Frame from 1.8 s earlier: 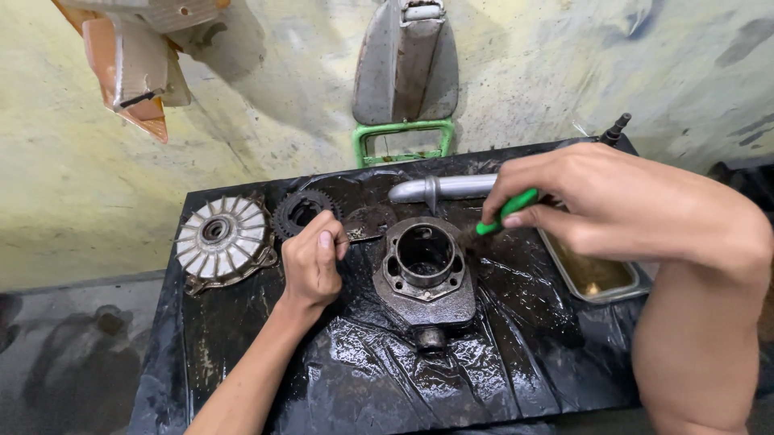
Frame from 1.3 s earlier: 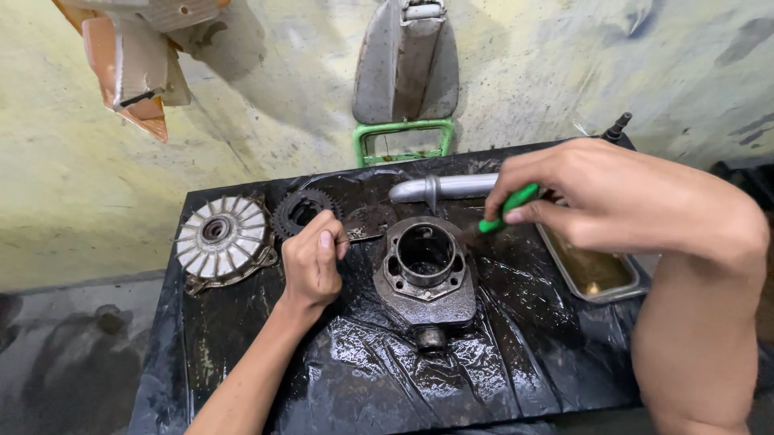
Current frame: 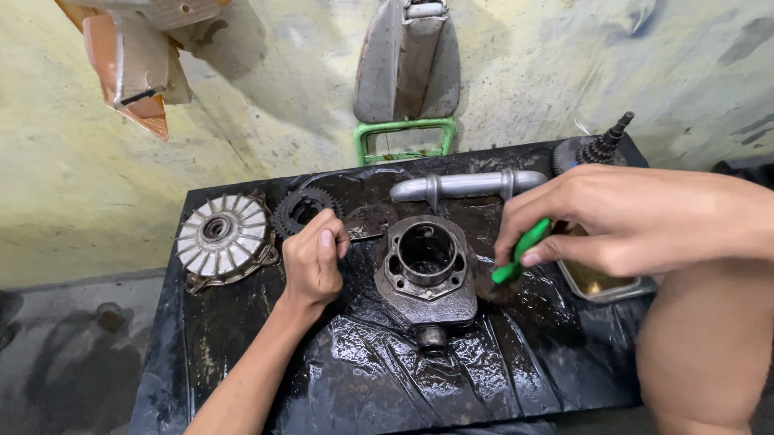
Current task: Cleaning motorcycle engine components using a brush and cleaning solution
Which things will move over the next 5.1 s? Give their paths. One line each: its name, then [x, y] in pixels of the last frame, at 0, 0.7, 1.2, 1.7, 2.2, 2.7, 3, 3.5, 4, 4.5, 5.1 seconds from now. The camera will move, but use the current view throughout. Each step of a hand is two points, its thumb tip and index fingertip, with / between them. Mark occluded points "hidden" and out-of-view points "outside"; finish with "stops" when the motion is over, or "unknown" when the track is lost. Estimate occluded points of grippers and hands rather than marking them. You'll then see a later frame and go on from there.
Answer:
green-handled paintbrush: [513, 263] [503, 233] [502, 215] [496, 217] [500, 234] [496, 212] [513, 285] [513, 271] [512, 262] [508, 275] [504, 253]
right hand: [526, 250]/[501, 266] [524, 230]/[492, 237] [523, 211]/[495, 220] [516, 216]/[487, 225] [517, 230]/[489, 243] [524, 205]/[491, 219] [523, 271]/[507, 288] [527, 255]/[504, 270] [534, 245]/[506, 265] [523, 260]/[502, 277] [521, 241]/[492, 253]

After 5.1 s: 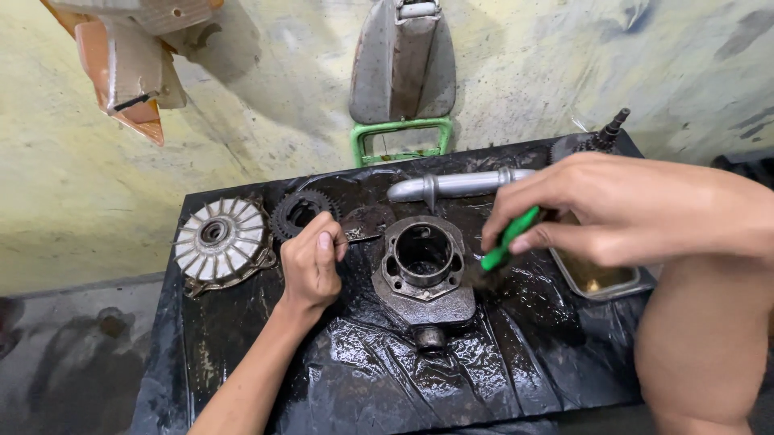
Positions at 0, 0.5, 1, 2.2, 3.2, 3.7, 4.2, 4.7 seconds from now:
green-handled paintbrush: [499, 253] [501, 285] [502, 274] [493, 224] [504, 262] [507, 285] [491, 224] [487, 203]
right hand: [516, 240]/[488, 252] [512, 276]/[486, 288] [502, 258]/[483, 275] [504, 219]/[478, 231] [512, 246]/[492, 267] [510, 270]/[497, 292] [502, 217]/[482, 233] [504, 201]/[481, 212]

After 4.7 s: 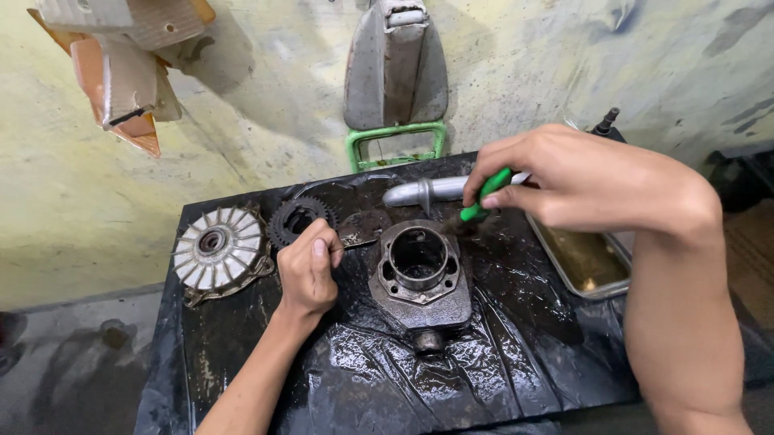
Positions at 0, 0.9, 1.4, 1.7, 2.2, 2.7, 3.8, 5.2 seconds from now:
green-handled paintbrush: [478, 207] [494, 218] [517, 192] [511, 205] [512, 240] [513, 238] [496, 218] [506, 211]
right hand: [494, 204]/[472, 215] [489, 204]/[482, 208] [566, 185]/[533, 166] [533, 213]/[525, 195] [524, 242]/[511, 233] [529, 240]/[514, 233] [507, 218]/[502, 211] [523, 181]/[538, 203]

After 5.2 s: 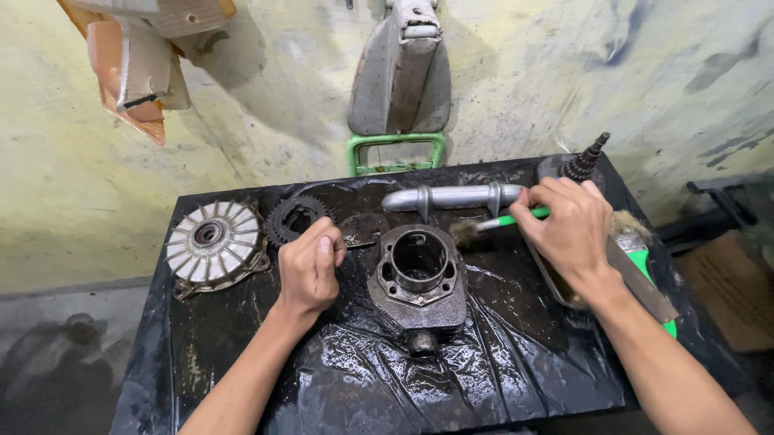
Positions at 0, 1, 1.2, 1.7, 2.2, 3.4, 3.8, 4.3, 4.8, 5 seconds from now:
green-handled paintbrush: [502, 221] [508, 223] [502, 226] [501, 275] [504, 230] [503, 251] [501, 253] [504, 259] [501, 231] [503, 238]
right hand: [519, 193]/[533, 215] [523, 186]/[534, 205] [510, 195]/[527, 215] [487, 251]/[510, 253] [511, 201]/[526, 221] [497, 221]/[520, 235] [496, 221]/[517, 232] [495, 231]/[518, 240] [503, 205]/[518, 225] [502, 210]/[521, 228]

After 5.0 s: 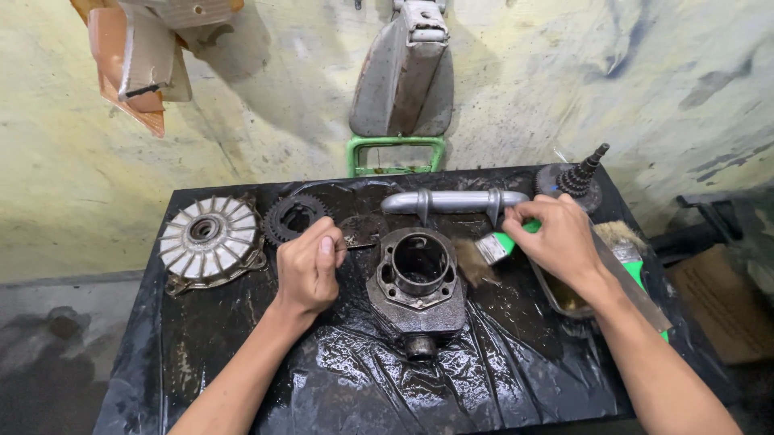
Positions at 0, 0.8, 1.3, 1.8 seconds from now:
green-handled paintbrush: [502, 244] [500, 280] [502, 261] [502, 233]
right hand: [502, 217]/[520, 234] [488, 254]/[509, 258] [496, 236]/[516, 246] [511, 210]/[521, 223]

